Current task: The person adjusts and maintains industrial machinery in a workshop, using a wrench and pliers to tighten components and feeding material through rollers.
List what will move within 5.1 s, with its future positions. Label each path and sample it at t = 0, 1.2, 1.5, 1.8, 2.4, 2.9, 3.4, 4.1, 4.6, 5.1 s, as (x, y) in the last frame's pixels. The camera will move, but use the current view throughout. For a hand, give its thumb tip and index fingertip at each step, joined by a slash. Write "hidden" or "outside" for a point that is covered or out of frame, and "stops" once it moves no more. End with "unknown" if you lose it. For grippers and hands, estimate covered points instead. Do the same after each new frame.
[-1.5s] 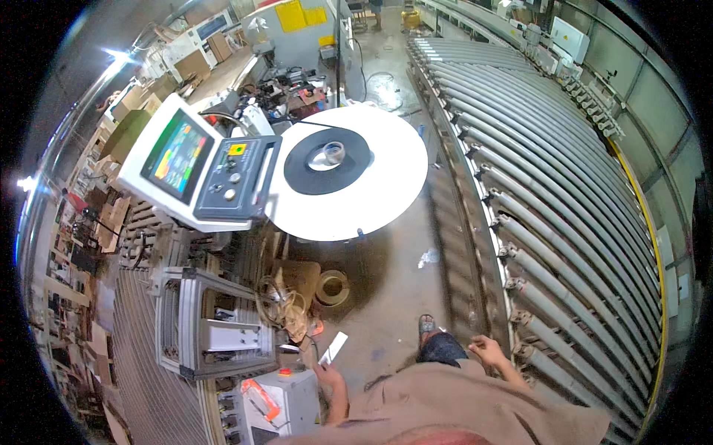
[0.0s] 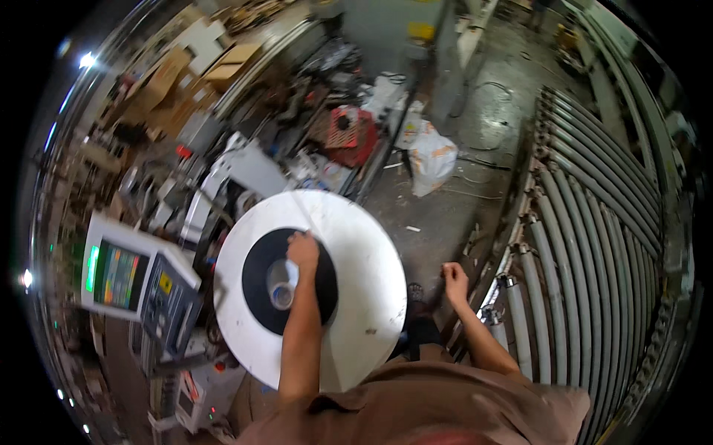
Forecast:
black edge banding roll: (289, 281) (322, 287) (316, 289) (315, 289) (311, 295) (307, 293) (298, 289) stops
left hand: (308, 233)/(300, 239) (315, 227)/(292, 225) (287, 234)/(268, 239) (275, 243)/(256, 254) (277, 244)/(262, 247) (277, 241)/(259, 244) (367, 264)/(346, 258) (413, 165)/(394, 152) (403, 166)/(390, 157) (417, 191)/(404, 186)
right hand: (447, 266)/(445, 268) (309, 191)/(316, 194) (297, 184)/(300, 187) (292, 169)/(295, 178) (282, 217)/(288, 194) (348, 93)/(312, 103) (408, 113)/(393, 109) (400, 123)/(393, 124) (386, 127)/(380, 132) (433, 139)/(436, 144)

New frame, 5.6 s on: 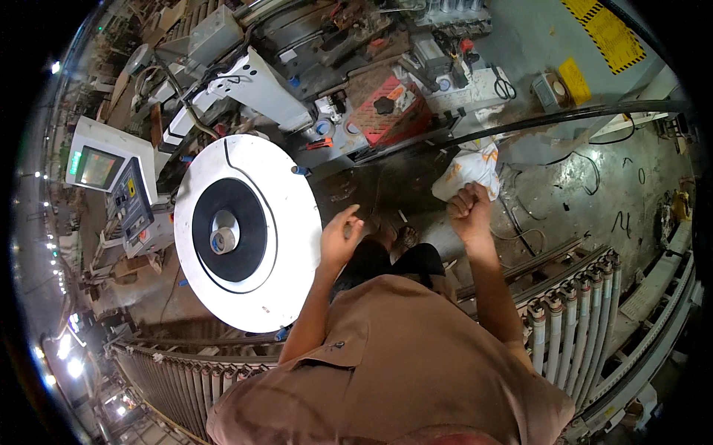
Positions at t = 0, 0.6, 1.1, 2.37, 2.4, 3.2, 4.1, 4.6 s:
left hand: (361, 223)/(356, 209) (271, 183)/(252, 178) (279, 187)/(261, 180) (276, 170)/(257, 169) (277, 167)/(260, 166) (304, 152)/(302, 150) (222, 8)/(200, 14) (206, 19)/(205, 22)
right hand: (475, 184)/(473, 193) (460, 248)/(460, 221) (440, 243)/(434, 218) (443, 235)/(433, 211) (443, 235)/(433, 211) (451, 231)/(439, 207) (470, 176)/(438, 151) (439, 128)/(423, 130)

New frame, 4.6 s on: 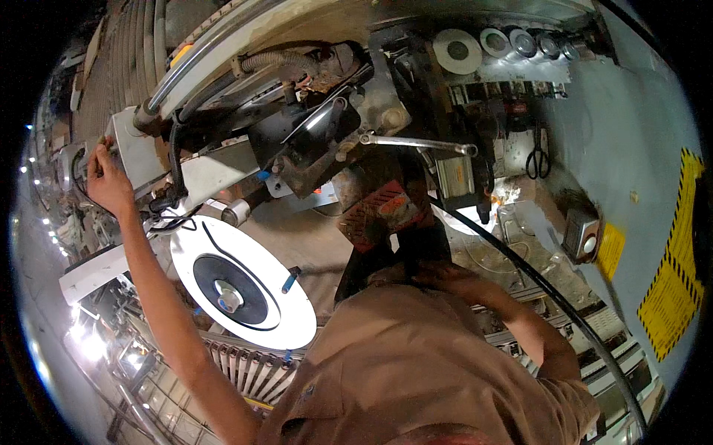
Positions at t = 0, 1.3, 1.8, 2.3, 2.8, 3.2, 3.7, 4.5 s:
left hand: (102, 146)/(106, 139) (107, 185)/(99, 166) (100, 166)/(99, 161) (103, 166)/(101, 161) (102, 164)/(101, 156) (104, 159)/(104, 154) (105, 154)/(106, 148) (106, 153)/(108, 145)
right hand: (429, 291)/(414, 277) (433, 290)/(409, 264) (421, 268)/(408, 248) (421, 254)/(414, 244) (451, 281)/(436, 270) (526, 123)/(522, 120) (505, 43)/(497, 29) (511, 45)/(517, 44)

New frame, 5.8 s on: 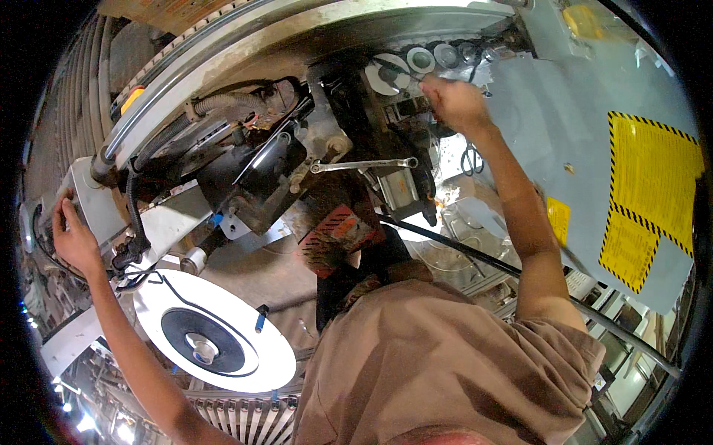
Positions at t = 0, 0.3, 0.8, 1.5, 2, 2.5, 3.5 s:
black edge banding scrap strip: (423, 79) (451, 85) (362, 130) (496, 92) (439, 63) (397, 40) (390, 39)
left hand: (67, 201)/(67, 194) (67, 199)/(67, 193) (66, 192)/(65, 187) (70, 179)/(67, 172) (70, 181)/(69, 171) (67, 188)/(64, 181) (69, 182)/(66, 177)
right hand: (425, 87)/(431, 86) (451, 91)/(459, 88) (354, 144)/(340, 132) (500, 101)/(503, 96) (431, 66)/(430, 71) (377, 48)/(369, 17) (378, 45)/(400, 42)

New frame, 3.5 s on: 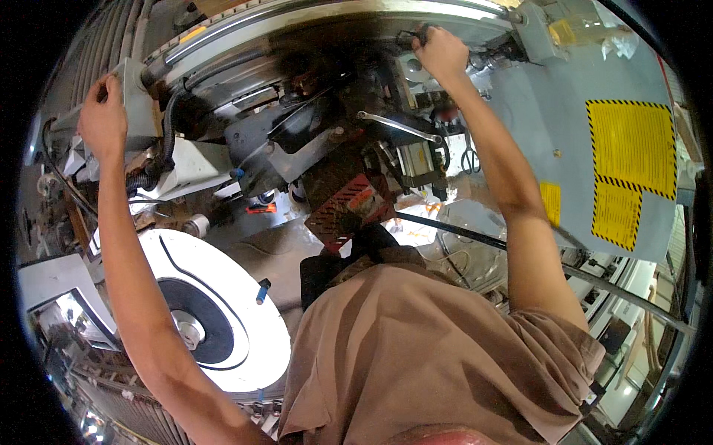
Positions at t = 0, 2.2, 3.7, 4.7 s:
black edge banding scrap strip: (421, 37) (422, 41) (427, 48) (457, 93)
left hand: (113, 77)/(106, 79) (97, 118)/(94, 116) (84, 118)/(87, 115) (125, 74)/(120, 64)
right hand: (412, 39)/(428, 41) (399, 38)/(407, 50) (404, 49)/(402, 51) (431, 54)/(428, 63)

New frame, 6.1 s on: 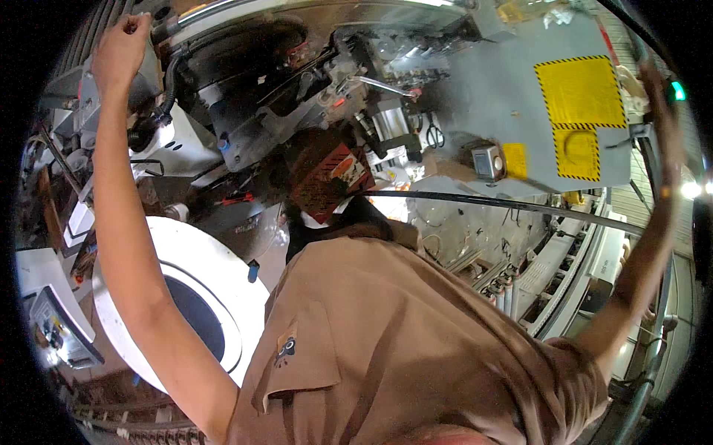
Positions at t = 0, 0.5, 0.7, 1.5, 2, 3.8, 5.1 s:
black edge banding scrap strip: (433, 170) (425, 222) (431, 224) (489, 234) hidden hidden hidden
orange utility knife: (235, 199) (235, 199) (235, 199) (235, 199) (235, 199) (248, 228) (292, 84)
left hand: (150, 14)/(135, 16) (151, 9)/(135, 13) (145, 12)/(129, 15) (127, 28)/(114, 40) (105, 42)/(91, 58) (244, 223)/(246, 225) (294, 96)/(281, 92)
right hand: (632, 94)/(624, 86) (424, 232)/(431, 235) (426, 234)/(432, 239) (476, 245)/(472, 244) (435, 161)/(430, 164) (401, 188)/(401, 187) (337, 155)/(322, 155)

